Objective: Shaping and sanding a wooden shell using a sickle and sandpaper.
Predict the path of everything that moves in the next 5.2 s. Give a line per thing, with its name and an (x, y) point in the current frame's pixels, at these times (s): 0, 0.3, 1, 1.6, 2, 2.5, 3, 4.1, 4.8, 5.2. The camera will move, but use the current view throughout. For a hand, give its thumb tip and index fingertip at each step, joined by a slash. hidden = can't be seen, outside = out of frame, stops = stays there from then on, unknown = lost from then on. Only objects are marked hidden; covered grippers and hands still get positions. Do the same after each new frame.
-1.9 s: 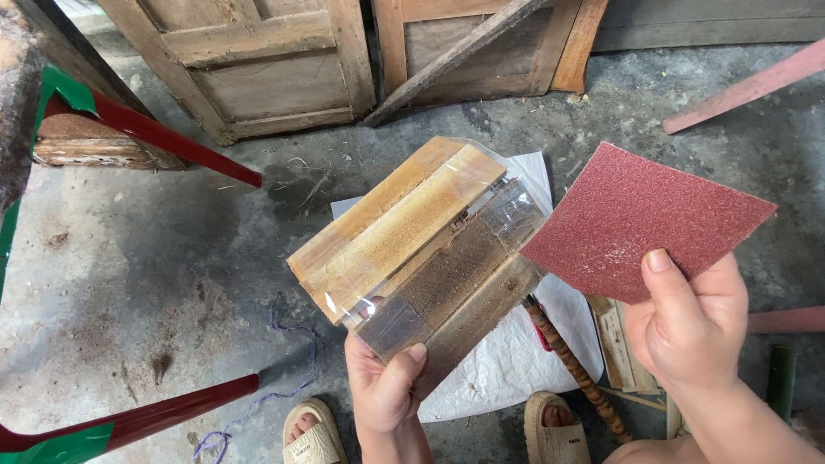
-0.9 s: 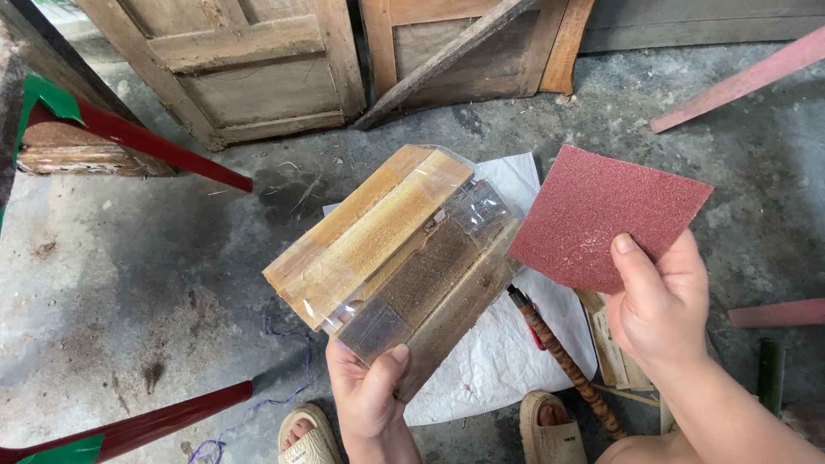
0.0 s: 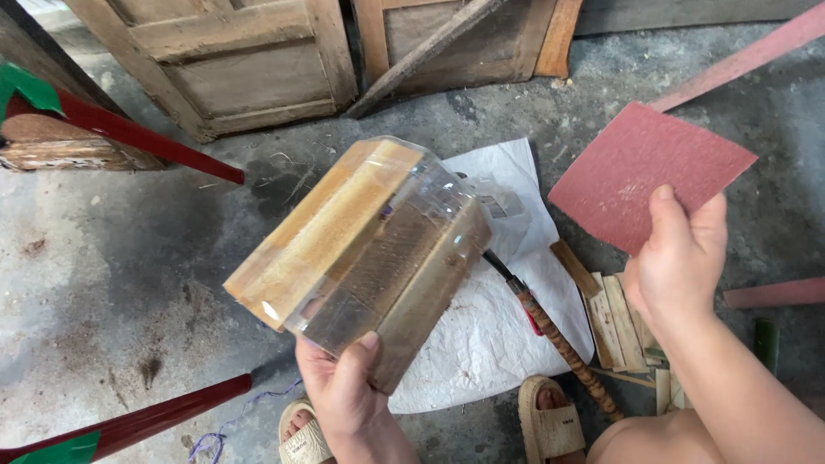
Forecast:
taped wooden slat shell: (363, 260) (340, 269) (338, 267) (335, 270) (364, 265) (415, 256) (445, 251) (482, 242) (456, 262) (453, 258)
red sandpaper sheet: (648, 177) (690, 171) (547, 258) (539, 275) (556, 288) (592, 326) (609, 346) (637, 343) (620, 366) (617, 371)
left hand: (367, 339)/(335, 301) (337, 351)/(295, 304) (332, 347)/(284, 301) (335, 348)/(287, 304) (357, 351)/(322, 311) (393, 371)/(380, 327) (401, 372)/(392, 365) (332, 315)/(378, 264) (387, 339)/(378, 291) (390, 349)/(372, 321)
right hand: (663, 192)/(679, 165) (707, 191)/(720, 160) (563, 259)/(566, 272) (553, 270)/(554, 281) (567, 254)/(541, 253) (553, 242)/(537, 233) (559, 259)/(578, 282) (598, 267)/(602, 285) (569, 279)/(541, 265) (564, 286)/(538, 267)

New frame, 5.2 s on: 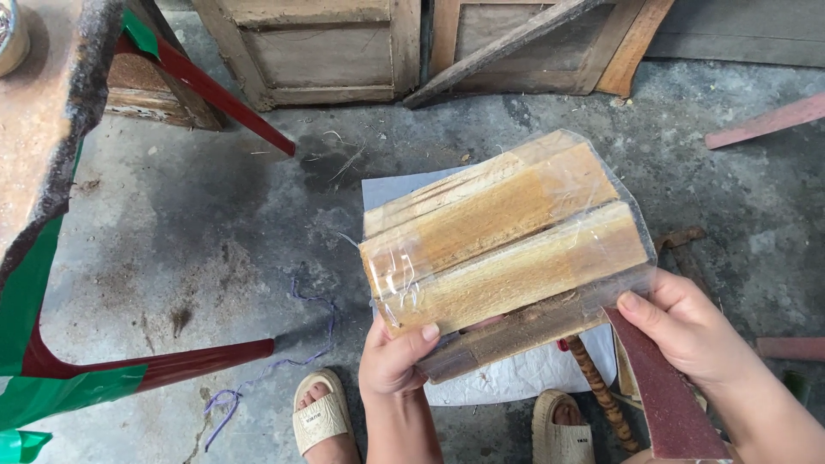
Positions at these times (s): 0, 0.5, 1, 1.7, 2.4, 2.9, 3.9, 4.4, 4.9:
taped wooden slat shell: (509, 255) (504, 267) (483, 263) (474, 248) (480, 238) (479, 238) (479, 232) (480, 237) (469, 239)
red sandpaper sheet: (664, 391) (654, 383) (647, 330) (608, 261) (569, 270) (565, 277) (547, 283) (569, 268) (561, 260)
left hand: (437, 332)/(422, 303) (354, 339)/(423, 274) (446, 330)/(432, 282) (496, 329)/(477, 299) (494, 334)/(487, 306) (489, 341)/(478, 317) (488, 328)/(488, 293) (493, 336)/(486, 318) (487, 336)/(479, 310)
right hand: (619, 299)/(591, 278) (621, 293)/(594, 278) (655, 248)/(617, 242) (607, 277)/(624, 272) (548, 310)/(538, 283) (548, 310)/(538, 285) (531, 316)/(526, 294) (546, 305)/(539, 282) (542, 309)/(537, 276)

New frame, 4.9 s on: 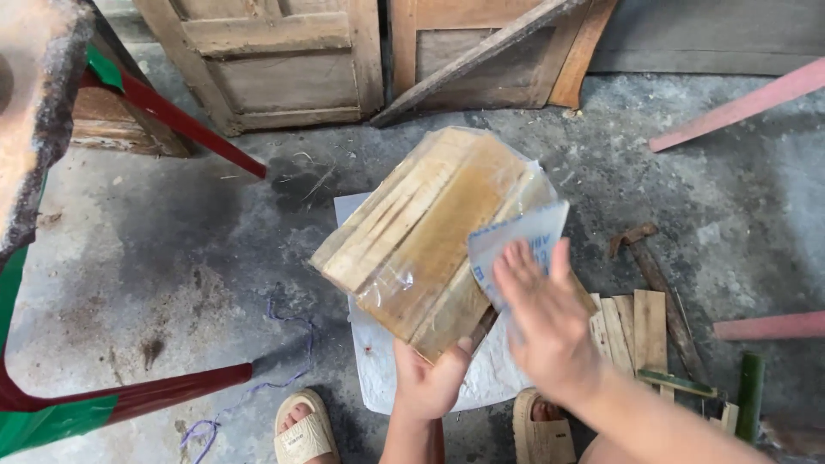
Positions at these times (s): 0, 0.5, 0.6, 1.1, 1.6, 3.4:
taped wooden slat shell: (436, 245) (443, 246) (443, 240) (440, 238) (436, 242) (492, 216)
red sandpaper sheet: (518, 258) (524, 254) (487, 301) (487, 300) (482, 302) (500, 216)
left hand: (459, 335)/(449, 311) (461, 333)/(457, 306) (459, 329)/(462, 315) (459, 335)/(449, 322) (453, 328)/(453, 322) outside
right hand: (506, 305)/(497, 274) (503, 299)/(501, 269) (487, 330)/(484, 299) (489, 332)/(486, 296) (488, 331)/(482, 299) (499, 196)/(500, 189)

